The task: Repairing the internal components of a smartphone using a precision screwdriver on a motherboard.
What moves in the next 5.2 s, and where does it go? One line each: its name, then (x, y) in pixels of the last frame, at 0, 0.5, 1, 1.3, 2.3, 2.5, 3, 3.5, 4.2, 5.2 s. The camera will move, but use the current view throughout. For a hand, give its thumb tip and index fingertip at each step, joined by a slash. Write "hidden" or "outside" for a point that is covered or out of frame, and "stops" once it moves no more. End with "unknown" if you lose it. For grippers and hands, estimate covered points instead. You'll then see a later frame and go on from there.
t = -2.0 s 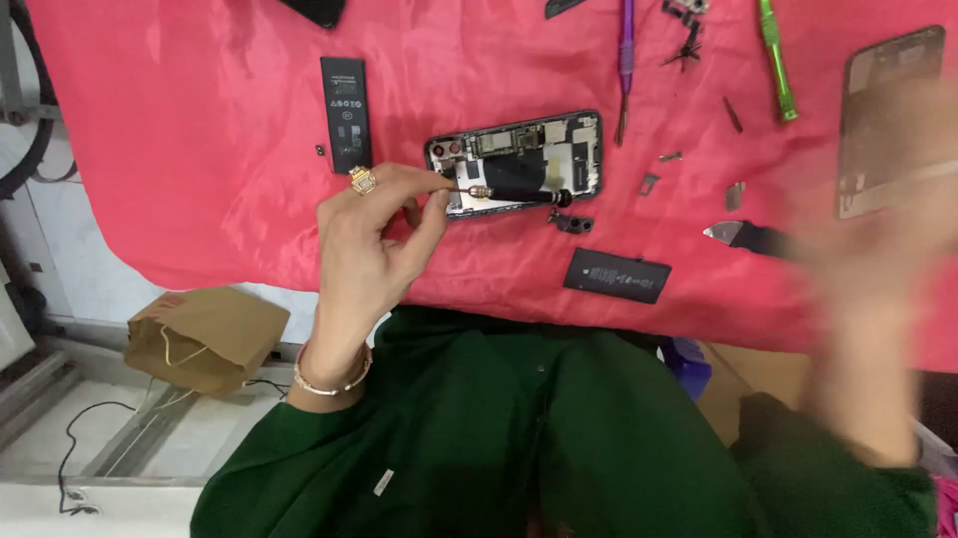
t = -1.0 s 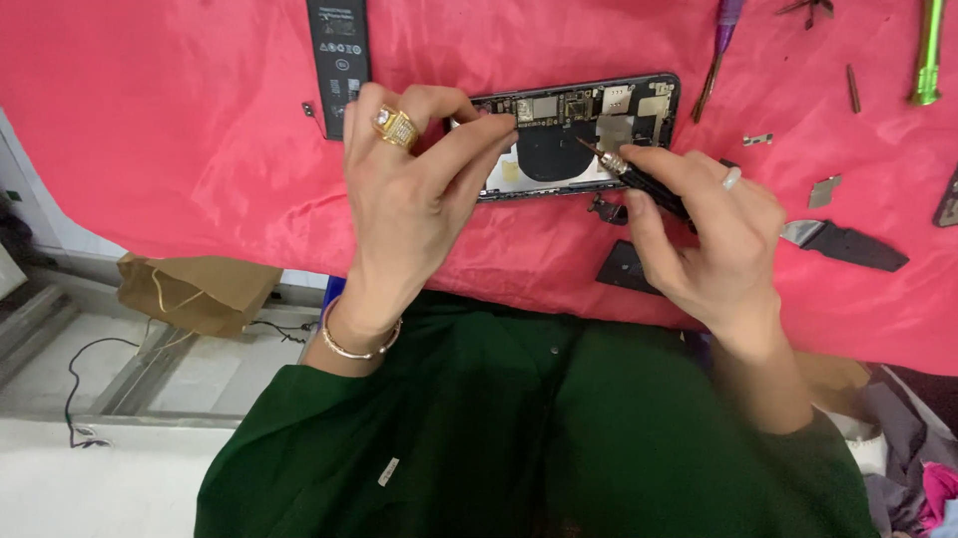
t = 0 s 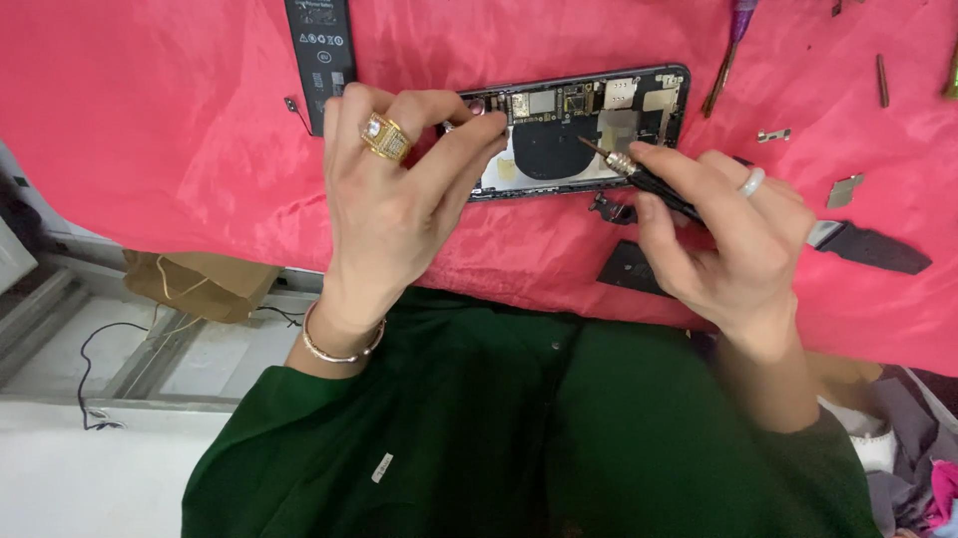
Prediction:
left hand: (501, 126)/(491, 116) (481, 94)/(496, 113) (483, 83)/(483, 119) (498, 108)/(492, 119) (499, 128)/(483, 121) (501, 131)/(484, 133) (485, 105)/(475, 123) (488, 103)/(486, 117) (509, 128)/(486, 119) (506, 110)/(493, 119)

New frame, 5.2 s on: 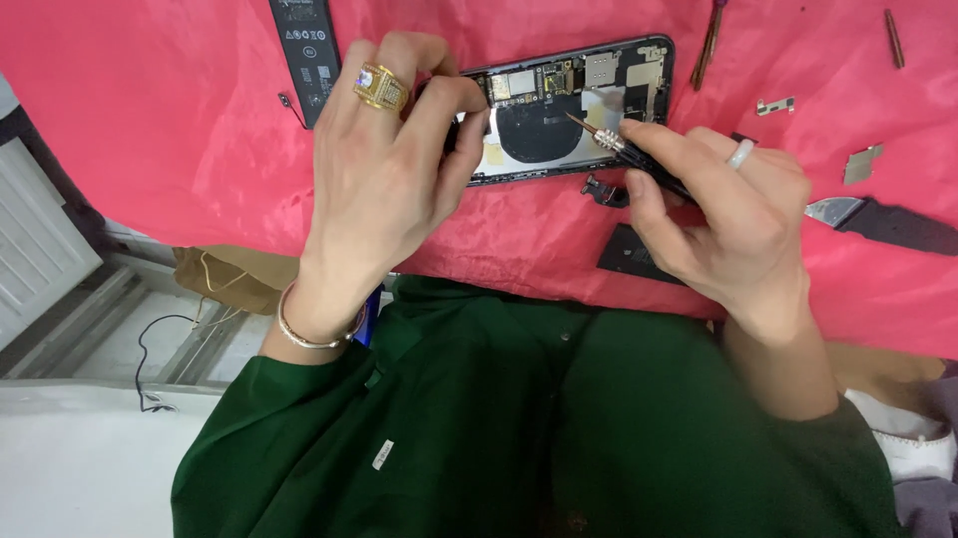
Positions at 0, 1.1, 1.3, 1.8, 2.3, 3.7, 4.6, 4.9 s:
black precision screwdriver: (638, 158) (639, 160) (638, 160) (641, 162) (644, 168) (541, 172) stops
left hand: (475, 92)/(463, 102) (475, 106)/(461, 112) (476, 103)/(467, 111) (477, 115)/(466, 118) (479, 127)/(476, 110) (429, 146)/(416, 131) (454, 146)/(439, 133) (459, 134)/(441, 134)
right hand: (638, 159)/(634, 128) (641, 161)/(637, 129) (640, 164)/(636, 132) (641, 165)/(636, 133) (640, 170)/(635, 137) (538, 175)/(531, 147) (545, 175)/(542, 150) (544, 174)/(540, 148)

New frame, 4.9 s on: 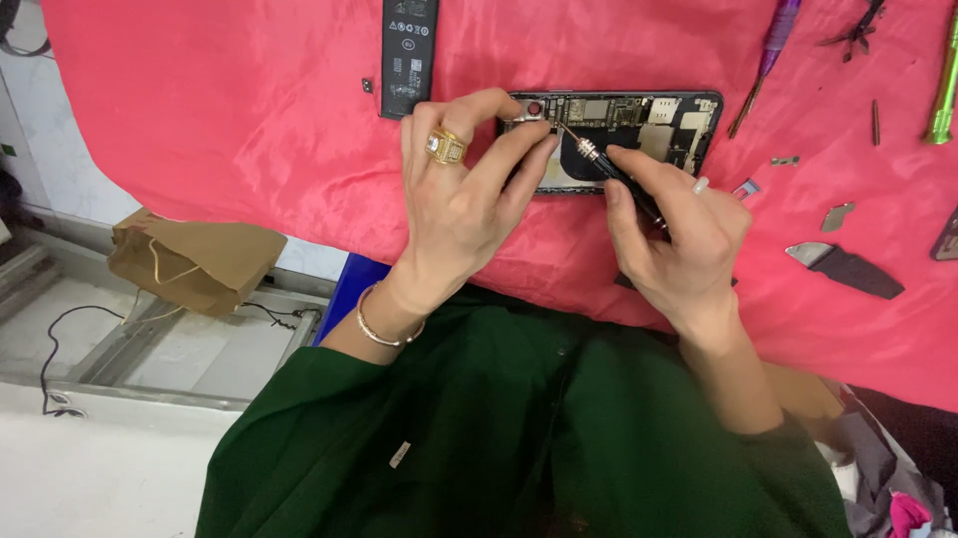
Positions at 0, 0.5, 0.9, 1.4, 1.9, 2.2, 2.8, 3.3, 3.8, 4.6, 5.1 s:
black precision screwdriver: (615, 173) (615, 175) (616, 176) (632, 176) (647, 178) (655, 180) (627, 178) (622, 177) (620, 174) stops
left hand: (553, 130)/(541, 126) (554, 128)/(546, 106) (551, 126)/(556, 113) (555, 124)/(558, 119) (568, 122)/(571, 115) (572, 120)/(574, 111) (562, 125)/(563, 114) (560, 123)/(556, 114) (556, 126)/(557, 116) (561, 127)/(563, 119) (555, 129)/(551, 120)
right hand: (616, 177)/(617, 154) (621, 179)/(618, 158) (625, 181)/(617, 159) (638, 182)/(634, 160) (656, 184)/(653, 163) (665, 187)/(660, 165) (631, 182)/(632, 156) (629, 178)/(626, 157) (625, 177)/(622, 156) (623, 177)/(625, 154) (620, 177)/(616, 154)

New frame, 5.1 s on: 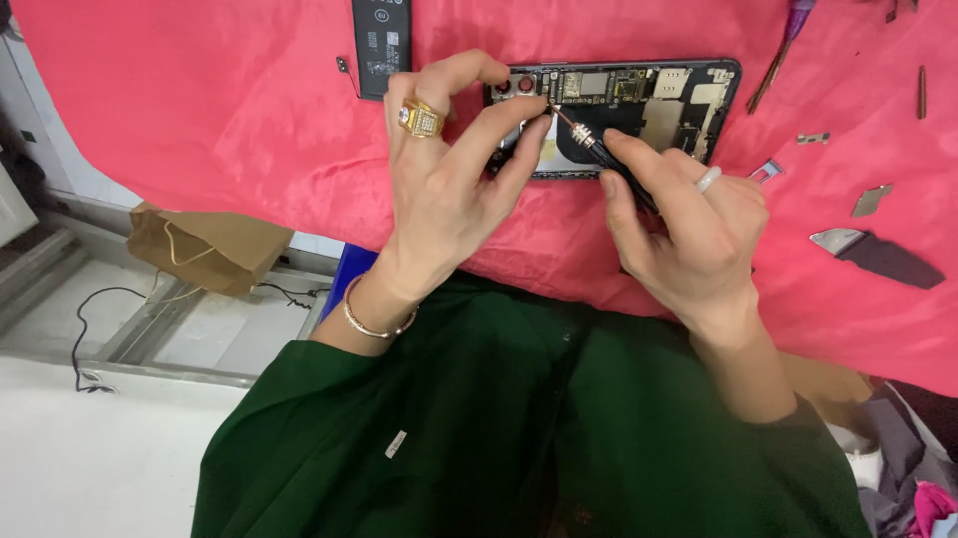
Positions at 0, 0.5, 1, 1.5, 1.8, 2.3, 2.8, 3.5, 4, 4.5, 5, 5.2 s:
black precision screwdriver: (609, 160) (613, 160) (612, 168) (615, 173) (627, 170) (620, 170) (620, 171) (639, 164) (646, 160) (622, 158) stops
left hand: (541, 111)/(536, 101) (537, 108)/(534, 101) (548, 115)/(539, 97) (549, 112)/(548, 99) (553, 111)/(553, 97) (552, 112)/(560, 94) (541, 107)/(564, 102) (547, 98)/(556, 83) (554, 102)/(564, 74) (540, 108)/(539, 95) (539, 111)/(538, 99) (541, 113)/(531, 102)
right hand: (617, 163)/(613, 137) (621, 162)/(619, 140) (621, 169)/(619, 147) (623, 176)/(620, 152) (637, 177)/(633, 153) (632, 172)/(625, 152) (631, 169)/(625, 149) (650, 161)/(643, 141) (655, 159)/(649, 141) (631, 155)/(626, 138) (625, 159)/(623, 139) (625, 160)/(624, 140)

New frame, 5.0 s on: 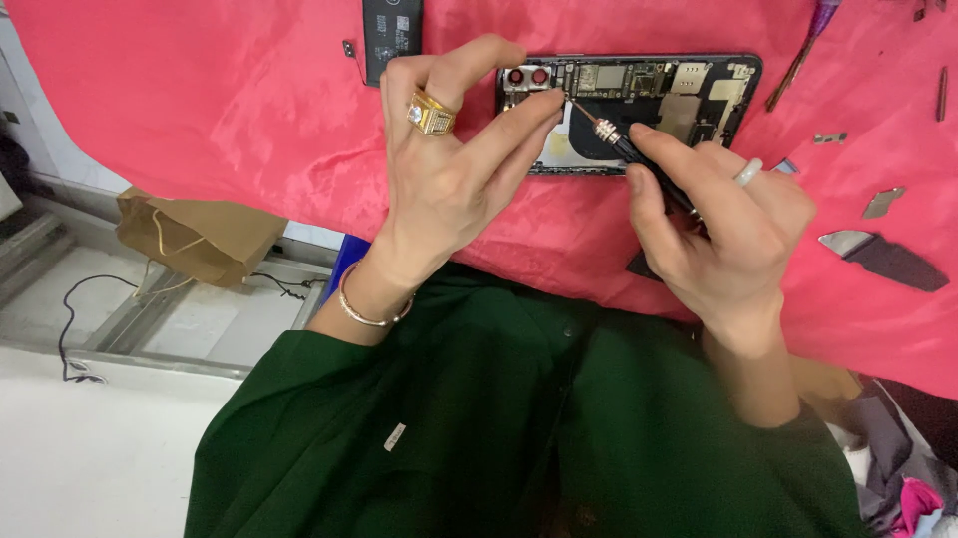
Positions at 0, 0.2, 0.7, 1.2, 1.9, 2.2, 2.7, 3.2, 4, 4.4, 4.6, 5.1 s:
black precision screwdriver: (635, 155) (635, 155) (681, 201) (786, 284) outside outside outside outside outside outside outside outside
opened smartphone with exposed motherboard: (623, 115) (623, 115) (622, 127) (655, 167) (869, 401) (929, 458) (908, 455) (890, 432) (904, 477) (895, 460) (888, 451) (889, 432)
left hand: (554, 102)/(554, 90) (557, 104)/(547, 92) (554, 191)/(526, 67) (607, 268)/(559, 114) (759, 531)/(775, 372) outside/(850, 477) outside/(814, 474) outside/(796, 451) outside/(798, 467) outside/(794, 449) outside/(783, 454) (753, 535)/(777, 398)
right hand: (641, 155)/(640, 133) (641, 156)/(640, 134) (677, 191)/(684, 167) (763, 258)/(804, 243) outside outside outside outside outside outside outside (907, 536)/(946, 444)

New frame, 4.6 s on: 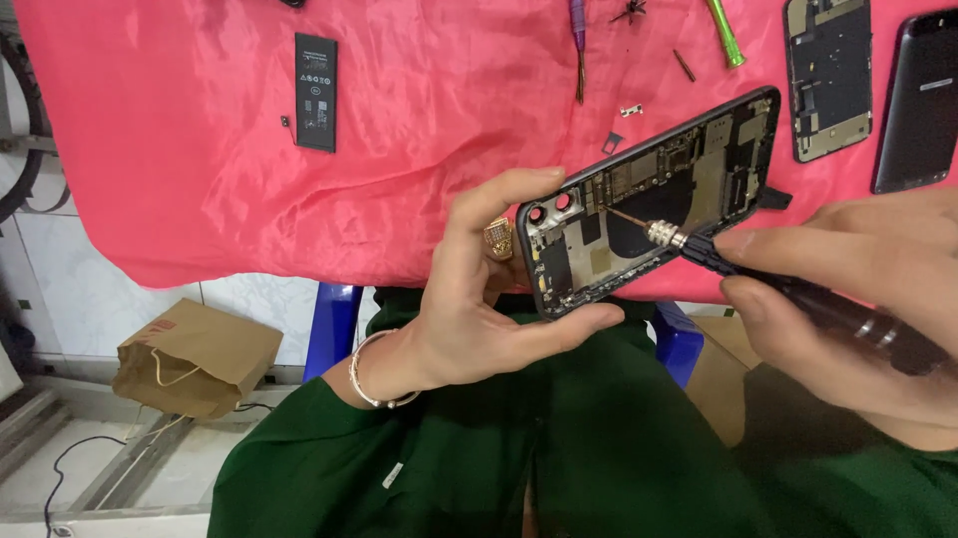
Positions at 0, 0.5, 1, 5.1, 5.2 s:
black precision screwdriver: (763, 281) (757, 244) (745, 240) (709, 270) (709, 270)
opened smartphone with exposed motherboard: (648, 203) (646, 195) (648, 192) (644, 234) (643, 233)
left hand: (611, 320)/(543, 182) (595, 295)/(536, 160) (591, 285)/(546, 163) (588, 322)/(540, 165) (588, 321)/(537, 162)
right hand: (738, 296)/(722, 237) (699, 266)/(692, 197) (679, 253)/(677, 172) (726, 279)/(665, 271) (721, 279)/(666, 272)

